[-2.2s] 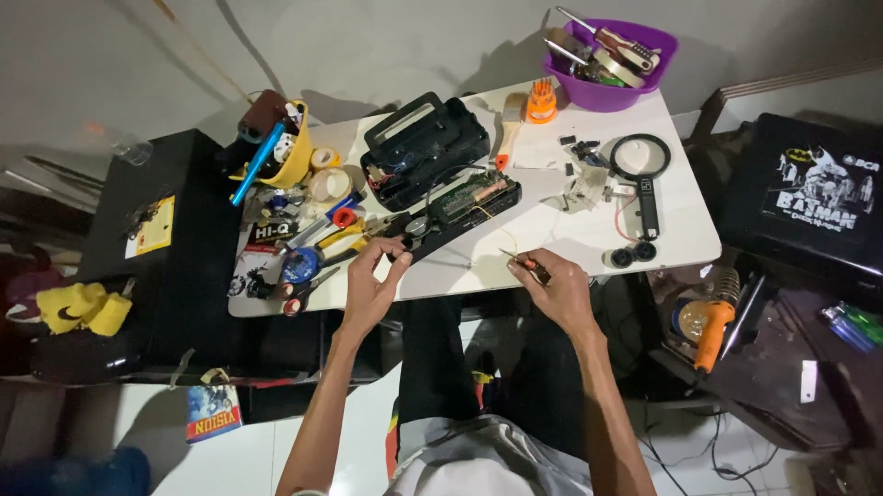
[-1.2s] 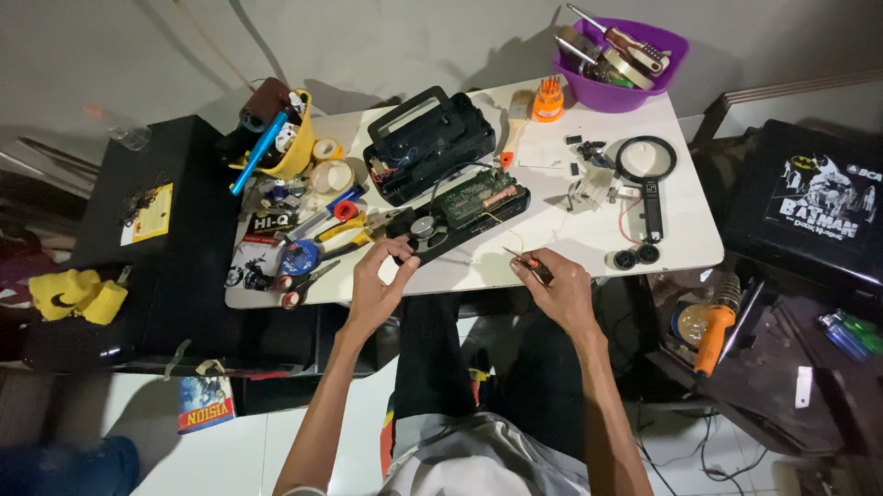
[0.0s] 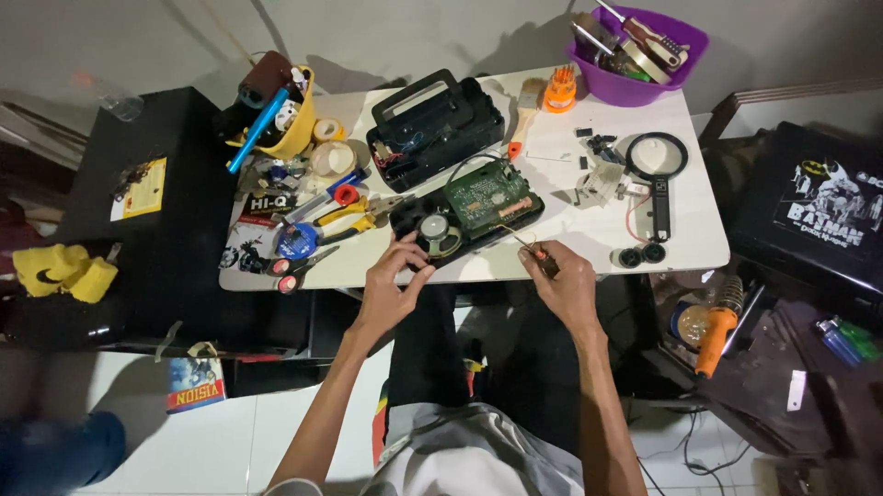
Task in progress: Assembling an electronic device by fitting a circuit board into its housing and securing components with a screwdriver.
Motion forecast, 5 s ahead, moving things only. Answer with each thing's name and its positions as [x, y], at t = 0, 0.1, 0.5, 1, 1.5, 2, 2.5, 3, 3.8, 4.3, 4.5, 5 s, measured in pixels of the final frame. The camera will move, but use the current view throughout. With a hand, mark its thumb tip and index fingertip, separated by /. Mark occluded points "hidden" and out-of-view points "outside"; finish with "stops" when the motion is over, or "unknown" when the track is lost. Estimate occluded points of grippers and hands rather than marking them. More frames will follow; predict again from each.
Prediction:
black radio front half with green circuit board and speaker: [468, 215] [468, 217] [465, 221] [459, 222] [459, 224] [462, 222] [464, 200] [468, 155] [497, 132] [497, 127] [493, 125] [471, 134]
small red and black screwdriver: [541, 256] [541, 255] [542, 256] [545, 251] [550, 237] [553, 239] [557, 211] [561, 143] [574, 149] [573, 144] stops
left hand: [433, 264]/[427, 270] [436, 270]/[427, 275] [437, 278]/[431, 282] [426, 276]/[406, 246] [436, 296]/[381, 218] [440, 288]/[393, 200] [448, 234]/[387, 175] [420, 151]/[390, 154] [474, 87]/[432, 107] [469, 82]/[425, 108] [460, 81]/[417, 110] [430, 101]/[399, 134]
right hand: [525, 256]/[529, 256] [526, 255]/[532, 255] [526, 254]/[533, 256] [530, 250]/[535, 252] [536, 239]/[549, 232] [533, 232]/[538, 224] [545, 203]/[550, 205] [556, 146]/[563, 150] [569, 154]/[568, 158] [571, 149]/[570, 155] [569, 143]/[568, 148] [563, 139]/[561, 145]

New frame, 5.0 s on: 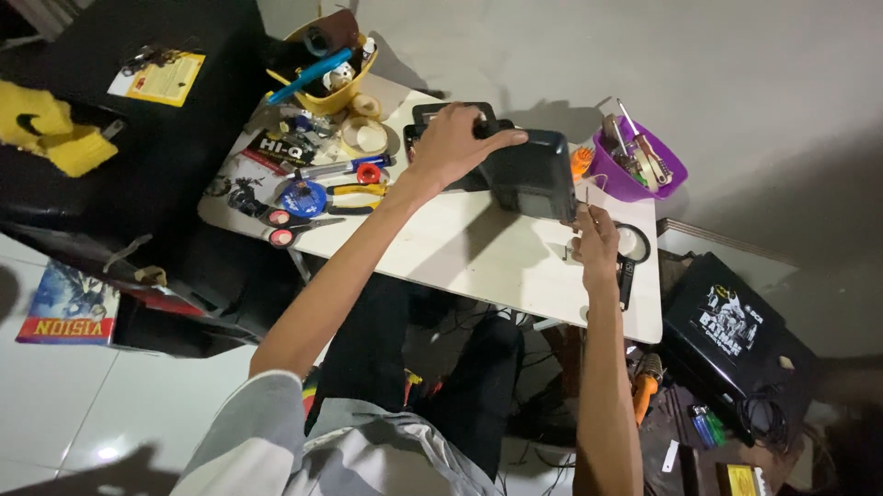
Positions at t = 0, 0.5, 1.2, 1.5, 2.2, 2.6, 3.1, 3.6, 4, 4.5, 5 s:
black radio front half with green circuit board and speaker: [524, 171] [498, 194] [488, 227] [491, 236] [501, 236] [498, 239] [495, 232] [495, 231] [498, 232] [498, 222] [497, 218]
small red and black screwdriver: [588, 209] [581, 217] [574, 234] [568, 243] [561, 259] [557, 261] [553, 261] [545, 259] [573, 266] stops
left hand: [526, 132]/[475, 145] [460, 188]/[434, 181] [432, 244]/[419, 219] [440, 259]/[424, 231] [484, 312]/[453, 224] [476, 292]/[449, 213] [473, 287]/[446, 203] [472, 282]/[451, 199] [471, 274]/[448, 198] [471, 245]/[447, 195] [467, 239]/[446, 195]
right hand: [584, 205]/[578, 208] [572, 213]/[567, 214] [568, 233]/[558, 236] [562, 243]/[556, 238] [545, 257]/[547, 253] [545, 255]/[546, 252] [530, 257]/[540, 252] [523, 261]/[534, 258] [562, 255]/[560, 254] [567, 255]/[567, 248] [563, 263]/[561, 255]

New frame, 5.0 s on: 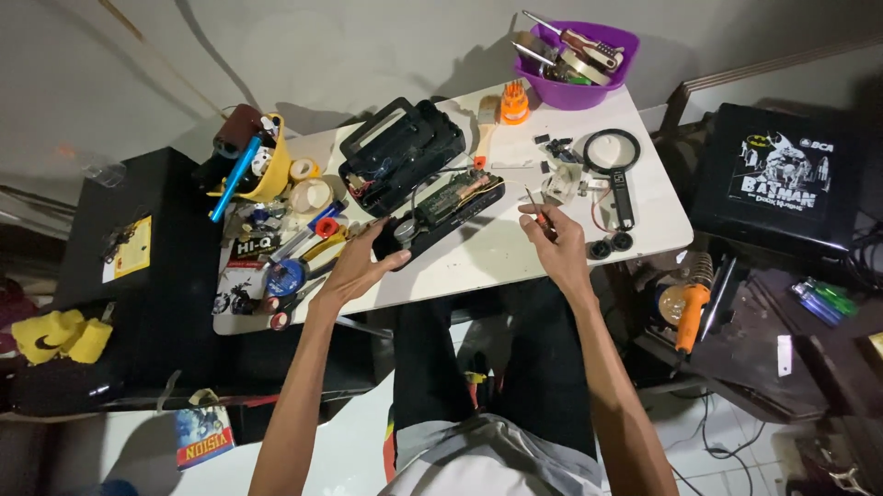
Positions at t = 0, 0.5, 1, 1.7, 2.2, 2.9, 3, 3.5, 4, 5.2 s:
black radio front half with green circuit board and speaker: [440, 214] [446, 224] [451, 233] stops
left hand: [411, 253]/[386, 218] [423, 279]/[384, 221] [430, 296]/[380, 226] [348, 170]/[345, 168] [341, 162]/[339, 175] [333, 157]/[330, 150] [334, 159]/[328, 150] [339, 159]/[336, 148] [345, 175]/[340, 161] [343, 170]/[338, 157]
right hand: [526, 222]/[523, 214] [535, 216]/[518, 202] [534, 214]/[512, 220] [524, 203]/[508, 213] [534, 205]/[524, 195] [539, 210]/[529, 202] [539, 211]/[529, 203] [536, 210]/[527, 205] [533, 210]/[524, 205] [529, 215]/[523, 206]

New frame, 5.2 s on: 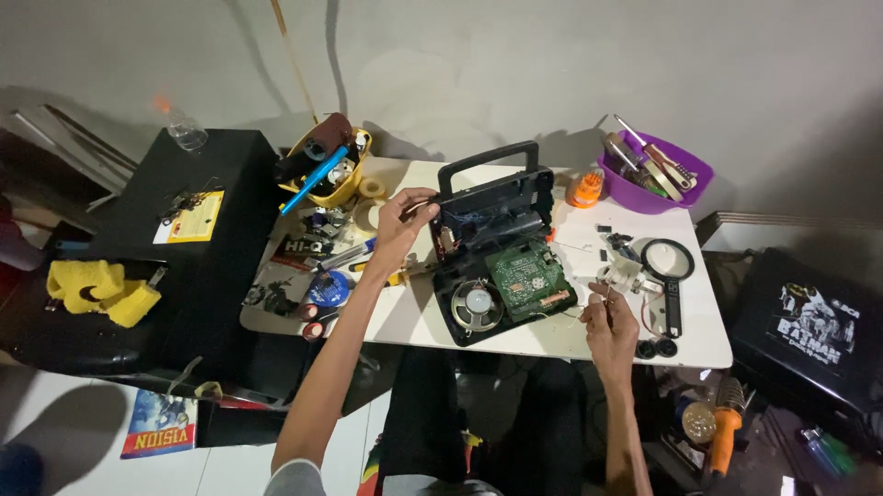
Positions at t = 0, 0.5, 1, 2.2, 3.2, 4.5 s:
left hand: [436, 205]/[433, 191] [431, 195]/[431, 184] [418, 188]/[417, 179] [422, 195]/[418, 184] [448, 215]/[447, 196] [450, 216]/[451, 200]
right hand: [598, 298]/[591, 288] [578, 298]/[580, 294] [587, 302]/[587, 288] [591, 305]/[586, 308] [592, 306]/[587, 308] [532, 198]/[526, 198]

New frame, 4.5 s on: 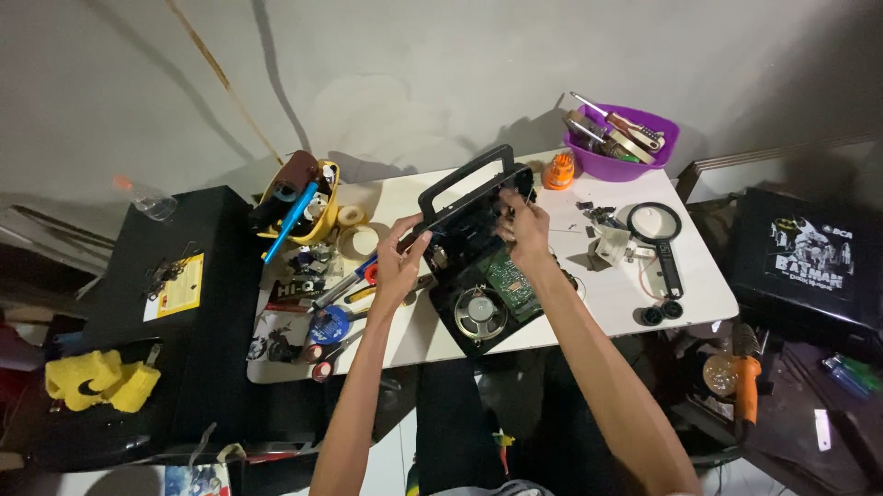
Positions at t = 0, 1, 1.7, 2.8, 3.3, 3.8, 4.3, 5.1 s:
black radio back housing with handle: [473, 216] [492, 237] [497, 246] [477, 216] [472, 214] stops
left hand: [427, 232]/[425, 215] [457, 289]/[457, 265] [462, 299]/[472, 281] [424, 226]/[422, 209] [416, 219]/[414, 201] [415, 218]/[408, 201] stops
right hand: [505, 196]/[499, 197] [528, 216]/[529, 232] [540, 228]/[541, 246] [557, 227]/[547, 215] [574, 293]/[582, 287] [583, 299]/[582, 284] [595, 296]/[589, 295] [584, 281]/[577, 277]

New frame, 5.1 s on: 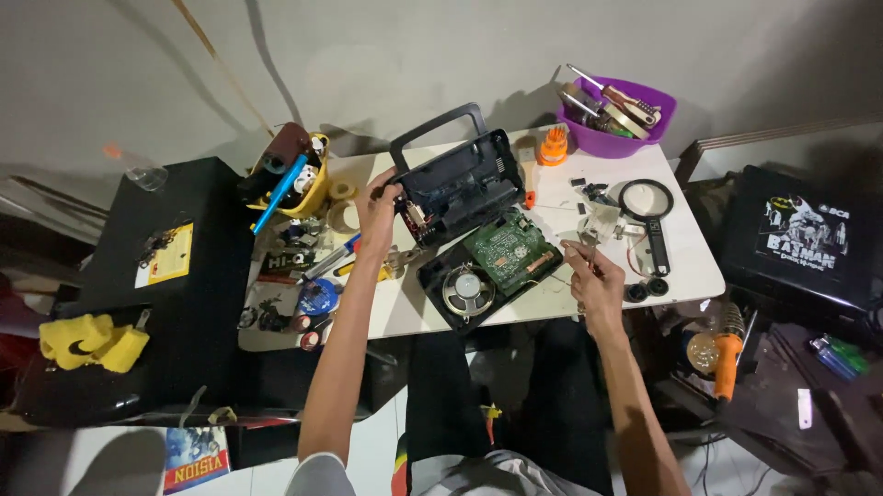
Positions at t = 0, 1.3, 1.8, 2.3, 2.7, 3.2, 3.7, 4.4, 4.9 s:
black radio back housing with handle: [458, 185] [459, 190] [474, 187] [457, 200] [451, 200] [449, 220] [448, 244] [442, 257] [445, 234]
small red and black screwdriver: [593, 262] [582, 281] [552, 230] [581, 272] [577, 293] [579, 292] [562, 273] [522, 234] [546, 249]
left hand: [398, 187]/[395, 168] [400, 189]/[396, 179] [411, 174]/[409, 161] [389, 194]/[381, 180] [383, 213]/[374, 198] [390, 251]/[379, 234] [393, 282]/[376, 267] [399, 298]/[380, 285] [391, 270]/[366, 254]
right hand: [567, 253]/[562, 249] [561, 271]/[558, 269] [522, 226]/[529, 221] [554, 263]/[553, 258] [548, 284]/[551, 282] [543, 284]/[547, 281] [528, 267]/[529, 262] [489, 240]/[492, 235] [519, 249]/[520, 246]

